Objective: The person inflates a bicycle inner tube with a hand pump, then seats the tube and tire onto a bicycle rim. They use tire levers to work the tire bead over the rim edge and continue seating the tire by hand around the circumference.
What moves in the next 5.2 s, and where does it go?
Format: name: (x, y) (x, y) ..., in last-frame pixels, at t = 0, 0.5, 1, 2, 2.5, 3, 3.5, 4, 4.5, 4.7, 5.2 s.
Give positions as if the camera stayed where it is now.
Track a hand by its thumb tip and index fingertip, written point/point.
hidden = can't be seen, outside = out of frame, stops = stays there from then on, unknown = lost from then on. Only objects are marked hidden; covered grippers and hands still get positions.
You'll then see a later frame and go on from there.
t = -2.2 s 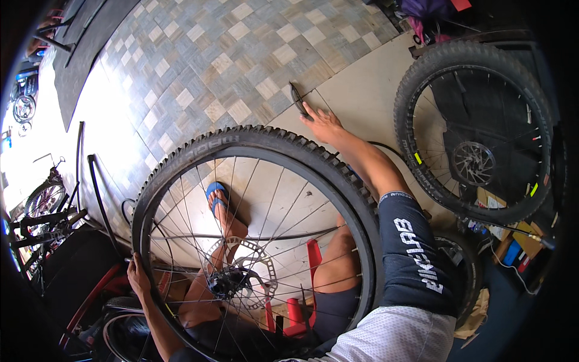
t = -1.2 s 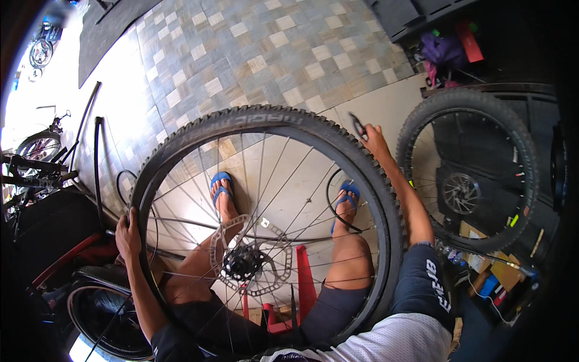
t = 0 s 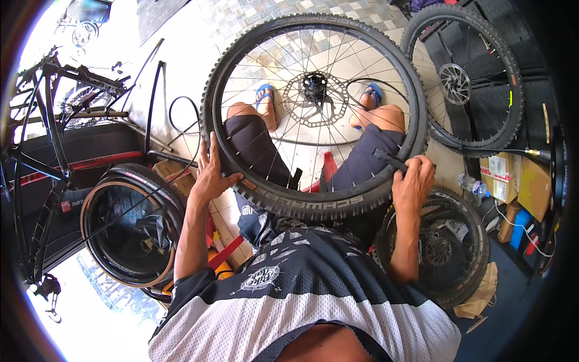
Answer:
bicycle wheel with knobby black tire: (314, 109) (313, 114) (313, 114) (313, 104) (310, 97) (313, 97) (318, 101) stops
black tire lever: (391, 160) (359, 185) (332, 177) (384, 165) (363, 39) (353, 44) (358, 39) (349, 41) (346, 38) stops
left hand: (238, 177)/(211, 132) (265, 194)/(280, 175) (287, 204)/(276, 187) (351, 111)/(348, 108) (321, 84)/(317, 78) (257, 39)/(248, 35) (259, 41)/(247, 47) (259, 42)/(247, 52) stops
right hand: (402, 171)/(409, 165) (361, 189)/(370, 177) (337, 203)/(353, 176) (361, 166)/(378, 168) (356, 41)/(364, 31) (350, 48)/(356, 37) (354, 43)/(362, 37) (349, 46)/(350, 33) (345, 50)/(348, 35) (342, 48)/(347, 34) (341, 42)/(345, 33)

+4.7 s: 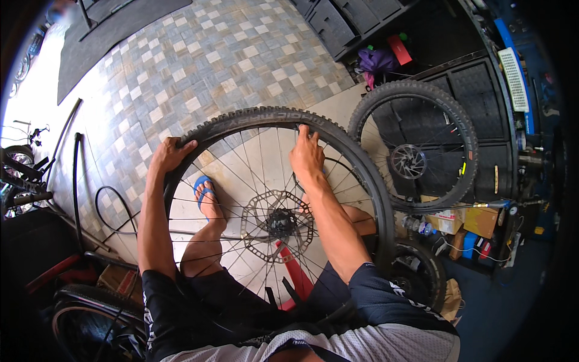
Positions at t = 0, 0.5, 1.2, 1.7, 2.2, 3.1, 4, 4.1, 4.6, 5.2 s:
black tire lever: (301, 130) (298, 128) (296, 128) (299, 119) (301, 112) (296, 132) (293, 133) (294, 133) (296, 124) (298, 114)
left hand: (197, 142)/(181, 148) (196, 145)/(181, 151) (196, 146)/(181, 152) (196, 146)/(181, 156) (193, 148)/(178, 162) (195, 143)/(181, 151) (195, 147)/(182, 155) stops
right hand: (299, 146)/(304, 128) (297, 137)/(301, 124) (295, 136)/(298, 125) (298, 121)/(304, 118) (295, 80)/(305, 85) (293, 137)/(303, 131) (291, 137)/(299, 130) (291, 137)/(298, 129) (288, 125)/(288, 123) (287, 122)/(288, 117)

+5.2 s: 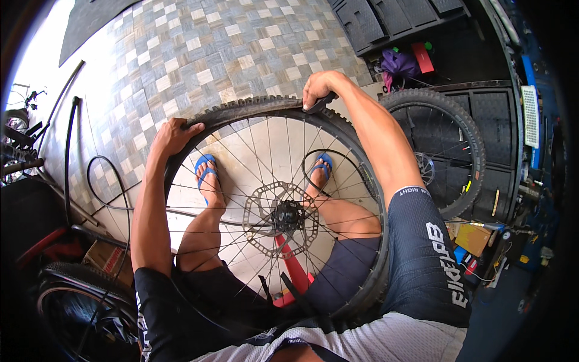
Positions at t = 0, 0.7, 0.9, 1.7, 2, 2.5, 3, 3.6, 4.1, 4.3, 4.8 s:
black tire lever: (319, 104) (322, 127) (320, 125) (328, 101) (305, 119) (230, 128) (221, 126) (216, 119) (213, 113) (211, 111) (208, 113)
right hand: (307, 111)/(307, 105) (321, 132)/(324, 120) (320, 130)/(323, 120) (317, 89)/(329, 85) (303, 118)/(312, 111) (236, 133)/(233, 124) (228, 134)/(224, 127) (224, 130)/(223, 126) (202, 106)/(212, 102) (188, 84)/(198, 84) (178, 90)/(191, 88)

